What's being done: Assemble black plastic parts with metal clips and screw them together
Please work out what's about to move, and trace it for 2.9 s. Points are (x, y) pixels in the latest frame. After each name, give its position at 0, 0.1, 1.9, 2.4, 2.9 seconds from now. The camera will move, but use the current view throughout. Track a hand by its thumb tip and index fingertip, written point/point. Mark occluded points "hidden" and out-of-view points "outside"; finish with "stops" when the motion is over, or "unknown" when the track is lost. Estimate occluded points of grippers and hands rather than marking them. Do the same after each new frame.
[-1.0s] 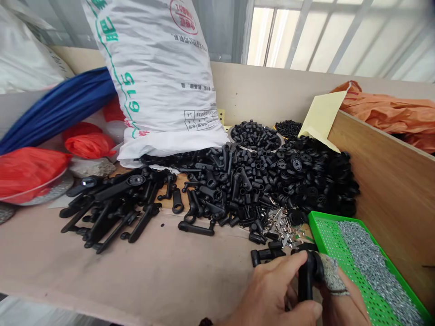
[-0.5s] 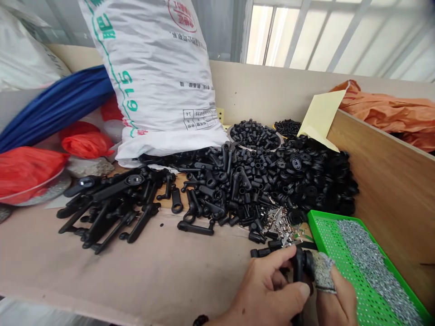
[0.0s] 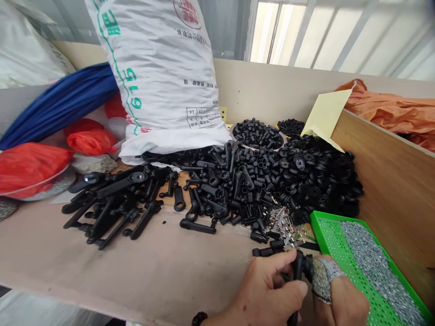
black crank handle with round disc: (300, 276) (298, 276) (356, 288) (348, 314) outside
left hand: (304, 291)/(310, 273) (305, 289)/(313, 277) (373, 283)/(363, 286) (358, 307)/(355, 311) outside/(348, 322)

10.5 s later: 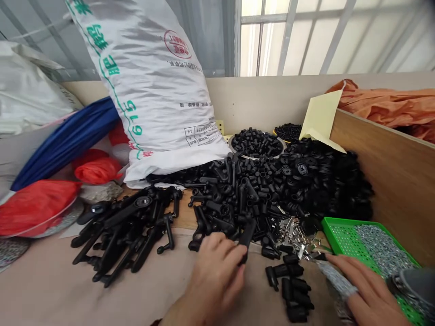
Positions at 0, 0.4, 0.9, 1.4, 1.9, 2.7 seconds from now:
black plastic crank arm: (246, 239) (253, 258) (252, 255) hidden hidden hidden
left hand: (237, 263)/(247, 255) (236, 274)/(248, 268) (242, 268)/(251, 261) (295, 255)/(295, 258) (304, 253)/(307, 255) (307, 242)/(305, 245)
right hand: (343, 305)/(334, 303) (330, 275)/(313, 269) (319, 257)/(306, 257) (346, 256)/(321, 231) (360, 270)/(336, 240) (366, 273)/(342, 239)

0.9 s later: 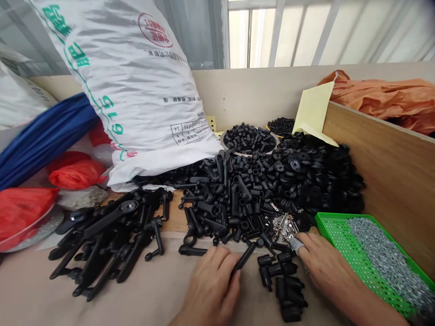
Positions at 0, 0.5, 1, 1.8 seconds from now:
left hand: (234, 272)/(244, 264) (288, 254)/(289, 257) (298, 250)/(300, 252) (301, 239)/(299, 242)
right hand: (313, 253)/(299, 254) (339, 252)/(315, 229) (352, 265)/(329, 236) (358, 268)/(334, 235)

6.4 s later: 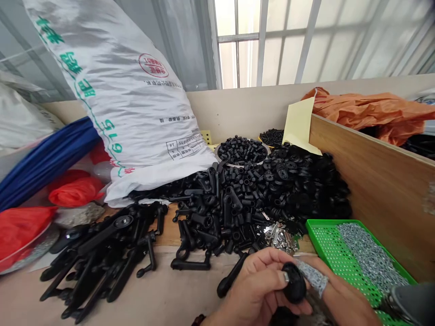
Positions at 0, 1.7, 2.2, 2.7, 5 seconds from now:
black round disc with metal clip: (294, 283) outside outside outside (329, 322)
left hand: (290, 275)/(291, 264) outside outside unknown

